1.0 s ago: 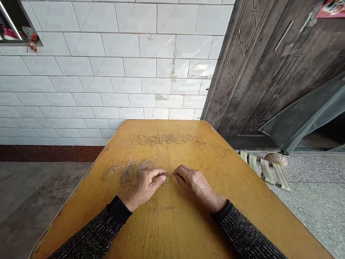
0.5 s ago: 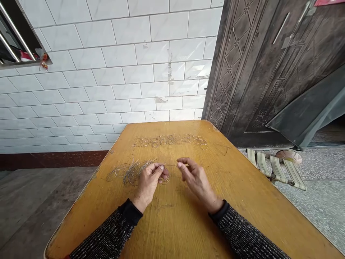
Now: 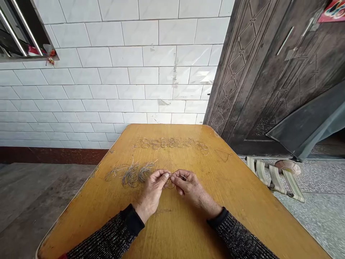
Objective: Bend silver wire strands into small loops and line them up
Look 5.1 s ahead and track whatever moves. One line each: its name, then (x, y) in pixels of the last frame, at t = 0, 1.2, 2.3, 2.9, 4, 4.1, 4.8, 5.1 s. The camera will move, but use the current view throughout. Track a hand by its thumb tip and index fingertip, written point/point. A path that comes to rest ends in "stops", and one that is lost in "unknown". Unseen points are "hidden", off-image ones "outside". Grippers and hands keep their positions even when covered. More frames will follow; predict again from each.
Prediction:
thin silver wire strand: (169, 181) (173, 168) (175, 168) (175, 160) (177, 166) (177, 166) (178, 169) (176, 170)
left hand: (169, 173)/(169, 174) (170, 177)/(170, 173) (169, 177)/(170, 176) (170, 178)/(171, 175) (172, 179)/(175, 183) (171, 179)/(174, 184) (173, 181)/(171, 191) (169, 179)/(167, 191)
right hand: (171, 176)/(173, 183) (175, 174)/(174, 176) (176, 172)/(176, 173) (174, 176)/(175, 180) (172, 178)/(173, 182) (172, 179)/(173, 184) (175, 180)/(174, 185) (173, 182)/(171, 186)

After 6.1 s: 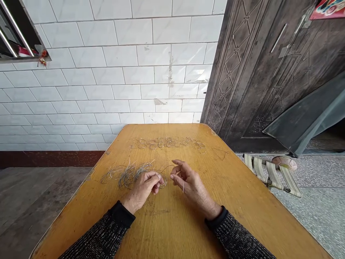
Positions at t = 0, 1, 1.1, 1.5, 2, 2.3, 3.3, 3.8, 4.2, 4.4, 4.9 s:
thin silver wire strand: (170, 170) (169, 178) (169, 180) (168, 183) (164, 177) (165, 180) (164, 179) (164, 171) (167, 175) stops
left hand: (161, 176)/(163, 185) (162, 182)/(164, 191) (164, 185)/(163, 195) (163, 179)/(167, 190) (165, 175)/(164, 175) (164, 173)/(162, 176) (161, 171)/(158, 173) (164, 175)/(163, 176) (167, 177)/(165, 173) (168, 176)/(164, 172) (166, 175)/(166, 180)
right hand: (172, 176)/(171, 165) (175, 176)/(174, 178) (174, 181)/(173, 183) (174, 179)/(173, 181) (172, 172)/(173, 176) (171, 174)/(172, 177) (177, 170)/(170, 166) (174, 172)/(172, 170) (174, 169)/(175, 172) (172, 171)/(173, 173) (172, 174)/(169, 173)

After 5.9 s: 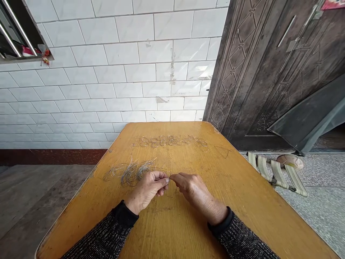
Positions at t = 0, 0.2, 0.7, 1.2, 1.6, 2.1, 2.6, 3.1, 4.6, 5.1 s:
thin silver wire strand: (169, 178) (168, 177) (165, 179) (166, 181) (166, 177) (167, 173) (166, 177) (168, 186) (169, 182) (169, 182)
left hand: (171, 179)/(170, 184) (170, 177)/(168, 183) (164, 171)/(162, 176) (164, 175)/(162, 176) (164, 171)/(162, 175) (165, 173)/(163, 172) (162, 169)/(165, 168) (169, 185)/(170, 181) (169, 184)/(166, 181) (169, 185)/(168, 184)
right hand: (179, 182)/(172, 184) (175, 180)/(170, 181) (166, 184)/(167, 171) (171, 184)/(168, 172) (168, 186)/(167, 170) (169, 180)/(172, 181) (174, 183)/(174, 183) (173, 188)/(174, 183) (174, 184)/(173, 186) (171, 183)/(171, 185)

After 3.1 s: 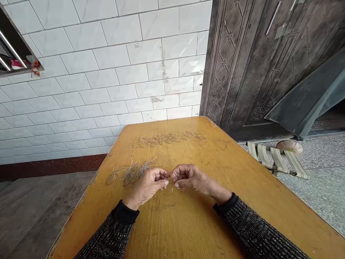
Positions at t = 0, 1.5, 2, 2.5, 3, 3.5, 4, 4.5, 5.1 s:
thin silver wire strand: (169, 183) (170, 180) (170, 180) (171, 180) (171, 180) (170, 180) (173, 191) (173, 194) (173, 188)
left hand: (170, 182)/(170, 179) (169, 181)/(167, 179) (170, 183)/(169, 182) (170, 187)/(168, 181) (170, 180)/(167, 180) (170, 177)/(167, 178) (166, 177)/(170, 175) (162, 176)/(172, 172) (165, 174)/(167, 167)
right hand: (173, 185)/(174, 180) (175, 182)/(174, 183) (172, 181)/(172, 182) (175, 182)/(175, 182) (174, 183)/(174, 183) (171, 181)/(174, 183) (176, 190)/(174, 190) (177, 193)/(175, 193) (176, 187)/(175, 189)

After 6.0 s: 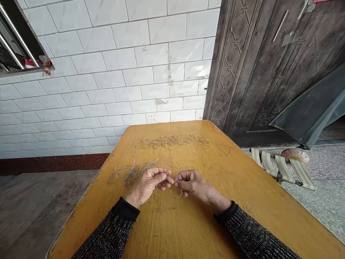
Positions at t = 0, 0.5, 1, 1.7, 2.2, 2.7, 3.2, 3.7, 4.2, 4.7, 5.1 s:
thin silver wire strand: (175, 183) (175, 178) (173, 173) (171, 171) (169, 169) (174, 171) (174, 175) (173, 173) (176, 178) (176, 187) (175, 191)
left hand: (167, 174)/(170, 175) (167, 169)/(171, 172) (174, 179)/(173, 179) (177, 183)/(175, 188) (172, 176)/(173, 178) (174, 177)/(174, 176) (175, 182)/(175, 177) (174, 178)/(176, 178) (176, 180)/(176, 185) (174, 185)/(174, 194) (175, 188)/(174, 195)
right hand: (175, 185)/(177, 187) (173, 179)/(177, 182) (176, 174)/(178, 175) (174, 178)/(178, 178) (173, 182)/(175, 180) (179, 176)/(179, 176) (179, 177)/(179, 179) (180, 177)/(179, 178) (180, 178)/(179, 180) (173, 179)/(177, 183) (174, 182)/(176, 184)

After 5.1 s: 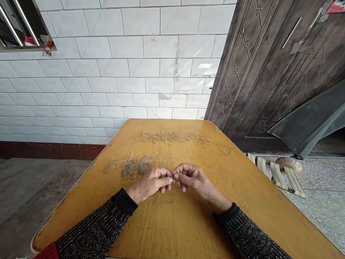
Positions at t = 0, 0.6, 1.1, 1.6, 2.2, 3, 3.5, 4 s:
thin silver wire strand: (174, 183) (173, 180) (171, 175) (172, 173) (173, 181) (176, 166) (172, 169) (171, 172)
left hand: (174, 181)/(171, 188) (174, 178)/(171, 182) (173, 176)/(170, 181) (169, 177)/(169, 182) (170, 185)/(170, 190) (155, 156)/(164, 162) (170, 166)/(168, 166) (170, 166)/(166, 166)
right hand: (174, 174)/(175, 177) (173, 176)/(175, 176) (171, 171)/(173, 175) (173, 171)/(176, 180) (176, 172)/(183, 179) (185, 160)/(186, 167) (180, 163)/(179, 169) (178, 165)/(176, 170)

